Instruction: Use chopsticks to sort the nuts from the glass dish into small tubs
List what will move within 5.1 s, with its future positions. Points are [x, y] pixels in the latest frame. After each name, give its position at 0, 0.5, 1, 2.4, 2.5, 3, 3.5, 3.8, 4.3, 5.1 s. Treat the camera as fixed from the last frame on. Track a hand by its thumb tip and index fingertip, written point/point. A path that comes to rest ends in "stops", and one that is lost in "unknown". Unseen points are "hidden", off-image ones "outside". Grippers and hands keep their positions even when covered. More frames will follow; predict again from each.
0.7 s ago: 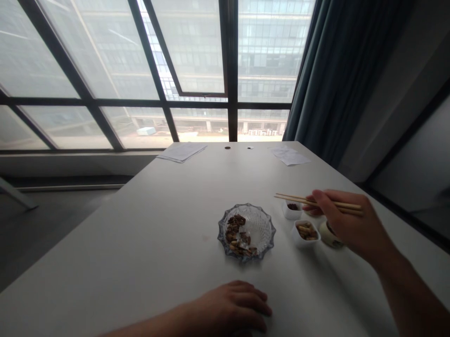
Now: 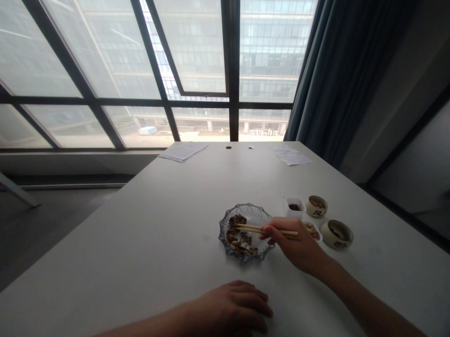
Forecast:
pair of wooden chopsticks: [268, 231] [283, 222] [336, 201] [269, 224] [270, 225] [319, 204] [341, 201] [303, 215] [273, 222] [347, 198]
right hand: [263, 227]/[261, 240] [278, 211]/[273, 223] [327, 190]/[323, 197] [267, 219]/[261, 229] [267, 218]/[262, 231] [312, 192]/[304, 197] [329, 187]/[322, 195] [296, 206]/[290, 218] [271, 215]/[267, 228] [339, 184]/[333, 190]

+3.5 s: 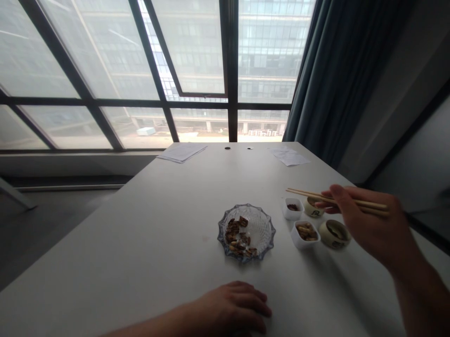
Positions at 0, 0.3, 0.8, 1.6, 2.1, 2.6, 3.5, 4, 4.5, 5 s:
pair of wooden chopsticks: [337, 200] [301, 215] [271, 222] [344, 198] [320, 204] [274, 223] [352, 198] [353, 195] [275, 228] [281, 223]
right hand: [326, 187]/[320, 195] [294, 206]/[288, 218] [269, 215]/[265, 228] [336, 184]/[331, 190] [312, 193]/[304, 200] [271, 212]/[269, 225] [343, 179]/[336, 189] [341, 180]/[336, 187] [269, 221]/[269, 238] [275, 213]/[273, 229]

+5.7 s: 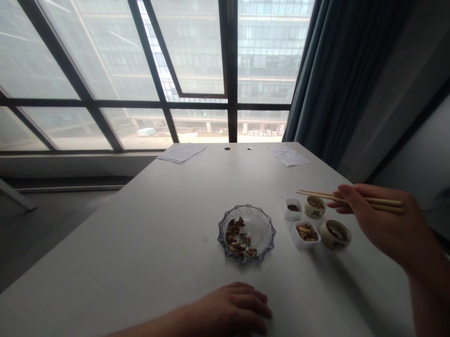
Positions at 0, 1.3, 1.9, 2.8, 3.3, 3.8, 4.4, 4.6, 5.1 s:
pair of wooden chopsticks: [349, 199] [286, 217] [345, 198] [274, 222] [273, 224] [354, 198] [329, 204] [297, 221] [270, 240]
small brown nut: hidden [247, 212] [297, 191] hidden hidden hidden hidden hidden hidden
small brown nut: hidden hidden hidden hidden [243, 219] [298, 188] hidden hidden hidden
right hand: [335, 188]/[333, 191] [283, 206]/[278, 216] [334, 186]/[332, 191] [270, 214]/[266, 225] [270, 212]/[268, 226] [341, 183]/[337, 190] [317, 193]/[313, 200] [290, 210]/[286, 221] [268, 230]/[265, 243]

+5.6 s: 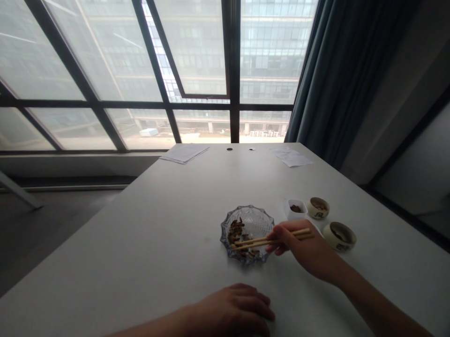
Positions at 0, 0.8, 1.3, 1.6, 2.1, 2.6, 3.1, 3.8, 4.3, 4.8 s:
pair of wooden chopsticks: [273, 240] [376, 194] [335, 207] [281, 238] [272, 239] [354, 198] [378, 191] [292, 222] [269, 237] [269, 240]
right hand: [270, 224]/[267, 238] [365, 182]/[363, 191] [329, 193]/[320, 202] [276, 230]/[275, 247] [267, 234]/[267, 250] [343, 187]/[336, 192] [370, 180]/[366, 186] [289, 211]/[283, 222] [264, 232]/[261, 242] [263, 235]/[263, 250]

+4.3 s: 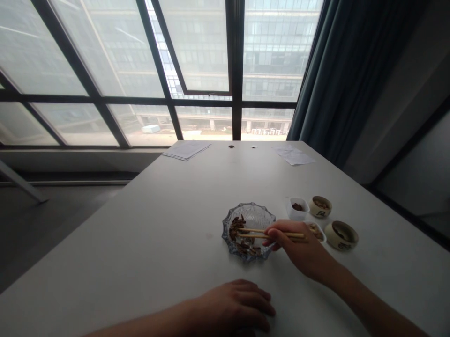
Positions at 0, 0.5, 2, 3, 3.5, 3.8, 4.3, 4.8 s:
pair of wooden chopsticks: [271, 234] [271, 237] [369, 191] [291, 237] [326, 214] [350, 201] [308, 226] [288, 237]
right hand: [266, 229]/[263, 239] [265, 232]/[265, 247] [357, 180]/[351, 185] [285, 226]/[288, 244] [317, 197]/[312, 210] [340, 187]/[336, 193] [300, 212]/[298, 224] [279, 224]/[283, 242]

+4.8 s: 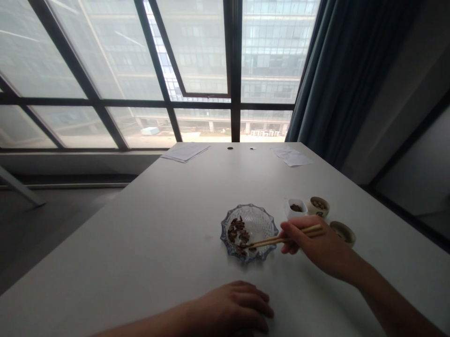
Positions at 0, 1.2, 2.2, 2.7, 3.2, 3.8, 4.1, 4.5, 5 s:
pair of wooden chopsticks: [285, 238] [341, 204] [295, 236] [288, 230] [275, 238] [281, 240] [306, 223] [352, 196] [331, 203]
small brown nut: hidden hidden hidden hidden hidden [248, 245] [260, 220] [302, 191] hidden
right hand: [276, 225]/[280, 243] [330, 186]/[323, 201] [288, 221]/[287, 237] [282, 219]/[280, 234] [268, 237]/[270, 250] [270, 229]/[274, 251] [299, 209]/[294, 222] [343, 180]/[338, 190] [323, 190]/[317, 201]

